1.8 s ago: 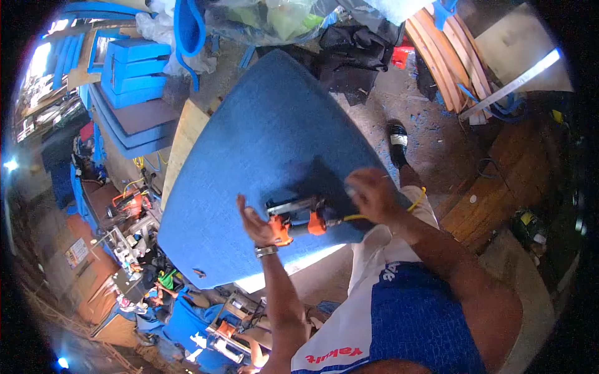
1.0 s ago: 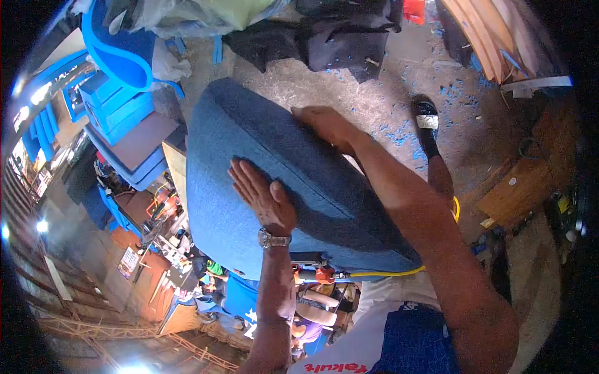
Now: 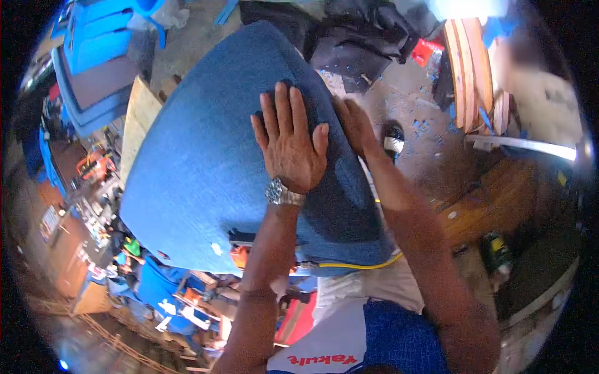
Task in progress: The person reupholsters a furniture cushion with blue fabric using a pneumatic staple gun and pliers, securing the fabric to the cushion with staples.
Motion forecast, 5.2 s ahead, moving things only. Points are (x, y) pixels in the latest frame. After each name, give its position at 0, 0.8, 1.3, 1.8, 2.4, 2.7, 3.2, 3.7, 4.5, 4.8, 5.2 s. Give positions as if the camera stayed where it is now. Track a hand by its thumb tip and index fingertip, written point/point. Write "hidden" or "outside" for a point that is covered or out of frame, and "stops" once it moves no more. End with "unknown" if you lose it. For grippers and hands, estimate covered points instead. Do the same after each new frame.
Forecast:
blue fabric-covered cushion: (243, 164) (208, 248) (231, 235) (249, 275) (243, 274) (249, 264) (248, 248) (269, 273) (295, 261) (292, 257) (307, 293)
orange pneumatic staple gun: (245, 252) (245, 252) (245, 252) (245, 252) (245, 252) (245, 252) (245, 252) (245, 252) (282, 279) (332, 325) (398, 333)
left hand: (324, 123)/(292, 90) (248, 269)/(231, 270) unknown
right hand: (335, 101)/(335, 106) (386, 205)/(385, 181) (399, 259)/(394, 235) (390, 277)/(390, 260) (362, 301)/(372, 284) (364, 297)/(367, 282) (353, 300)/(352, 285) (341, 311)/(349, 306) (285, 302)/(288, 296) (325, 336)/(329, 331) (394, 328)/(394, 324)

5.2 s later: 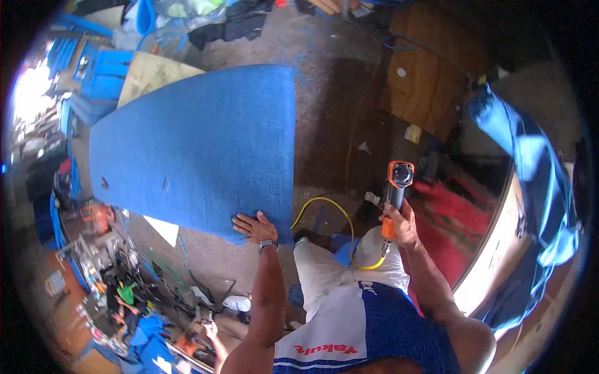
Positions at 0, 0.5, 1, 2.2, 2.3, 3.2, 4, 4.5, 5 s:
blue fabric-covered cushion: (197, 150) (162, 170) (182, 154) (164, 202) (162, 201) (162, 168) (192, 160) (212, 147) (223, 207)
orange pneumatic staple gun: (396, 194) (336, 153) (320, 90) (324, 120) (324, 121) (353, 53) (326, 109) (322, 117) (318, 124)
left hand: (260, 211)/(238, 214) (252, 215)/(235, 221) (249, 204)/(233, 219) (224, 214)/(217, 214) (223, 214)/(216, 214) (231, 184)/(220, 204) (235, 183)/(223, 195) (259, 169)/(248, 172) (260, 178)/(251, 180)
right hand: (388, 205)/(388, 203) (342, 148)/(341, 152) (317, 85)/(319, 94) (323, 120)/(329, 124) (320, 122)/(324, 126) (342, 53)/(350, 57) (313, 112)/(311, 108) (306, 123)/(308, 121) (264, 142)/(255, 138)

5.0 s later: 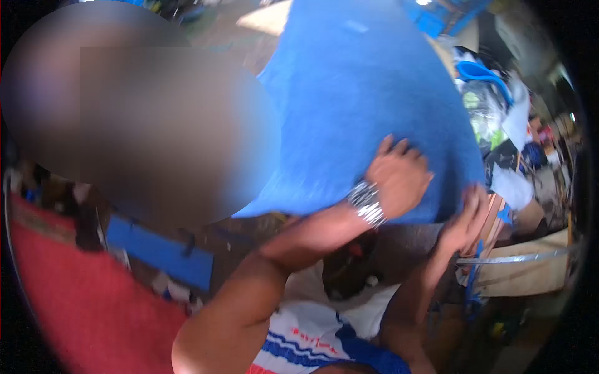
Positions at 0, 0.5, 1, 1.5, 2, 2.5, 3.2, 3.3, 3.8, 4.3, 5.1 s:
blue fabric-covered cushion: (360, 98) (344, 108) (359, 91) (383, 87) (405, 99) (401, 133) (444, 154) (444, 160) (453, 183) (452, 177) (467, 183)
left hand: (428, 180)/(418, 163) (207, 168)/(220, 168) (254, 183)/(270, 178) (254, 188)/(251, 209) (252, 191)/(243, 218) (226, 175)/(218, 147) (349, 202)/(347, 161) (360, 198)/(355, 156) (440, 154)/(436, 124) (479, 152)/(473, 130) (470, 224)/(486, 210)
right hand: (474, 198)/(475, 186) (390, 150)/(402, 128) (386, 152)/(400, 132) (276, 122)/(303, 94) (292, 119)/(308, 92) (363, 158)/(376, 134) (446, 232)/(431, 221) (444, 224)/(435, 212) (450, 230)/(447, 219) (452, 224)/(448, 218) (451, 219)/(439, 210)

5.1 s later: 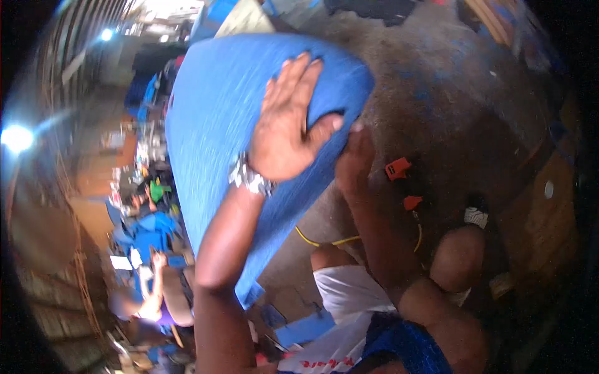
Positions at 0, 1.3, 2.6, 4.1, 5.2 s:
blue fabric-covered cushion: (243, 140) (193, 210) (180, 201) (195, 229) (201, 210)
left hand: (333, 118)/(316, 66) (290, 294)/(282, 293) (246, 244)/(241, 241) (288, 268)/(285, 263) (285, 270)/(281, 263)
right hand: (354, 122)/(346, 127) (211, 211)/(240, 196) (208, 214)/(234, 207) (206, 264)/(215, 254) (208, 292)/(214, 280)

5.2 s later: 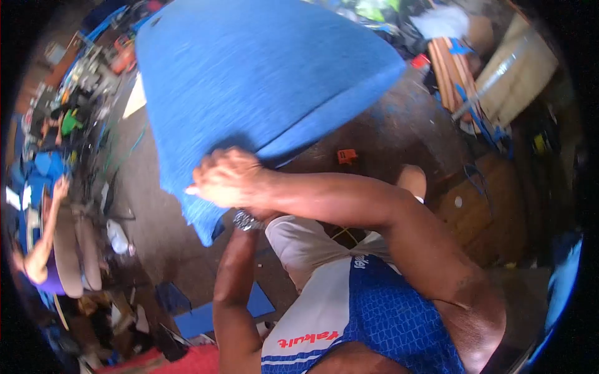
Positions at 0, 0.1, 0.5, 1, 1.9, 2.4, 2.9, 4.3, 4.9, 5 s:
blue fabric-covered cushion: (253, 84) (258, 79) (270, 78) (287, 71) (355, 73) (356, 72) (359, 69) (378, 84) (337, 72) (364, 76)
left hand: (291, 186)/(287, 179) (291, 182)/(284, 179) (354, 162)/(359, 152) (347, 135)/(349, 123) (365, 52)/(363, 38) (393, 73)/(385, 50) (390, 83)/(397, 58) (395, 93)/(406, 87) (423, 54)/(416, 45) (400, 43)/(393, 37)
right hand: (195, 194)/(214, 176) (200, 188)/(217, 172) (356, 66)/(360, 67) (353, 61)/(361, 71) (389, 99)/(374, 99) (383, 97)/(366, 97) (375, 94)/(358, 88) (379, 90)/(364, 88) (369, 88)/(359, 81) (380, 88)/(365, 80)

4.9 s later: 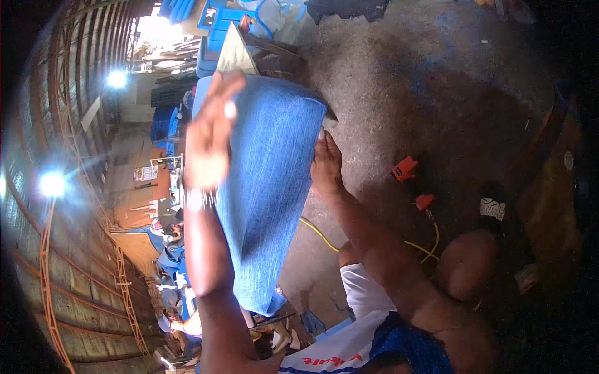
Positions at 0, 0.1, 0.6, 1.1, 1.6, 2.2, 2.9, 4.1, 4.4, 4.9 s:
blue fabric-covered cushion: (257, 173) (261, 176) (264, 175) (258, 177) (260, 165) (260, 162) (281, 170) (285, 179) (284, 177) (297, 182)
orange pneumatic staple gun: (416, 182) (416, 182) (416, 182) (416, 182) (416, 182) (416, 190) (395, 170) (331, 200) (339, 189) (340, 191)
left hand: (238, 104)/(240, 80) (247, 84)/(252, 70) (300, 162)/(296, 122) (227, 160)/(227, 132) (304, 180)/(308, 142) (304, 205)/(308, 166) (311, 203)/(311, 168) (306, 198)/(314, 170) (306, 199)/(310, 172) (273, 144)/(265, 107)
right hand: (315, 136)/(307, 129) (321, 131)/(305, 129) (326, 135)/(310, 140) (322, 134)/(307, 128) (316, 134)/(297, 132) (380, 149)/(384, 148) (389, 170)/(399, 168) (373, 176)/(346, 185) (386, 167)/(353, 170) (379, 167)/(344, 178)

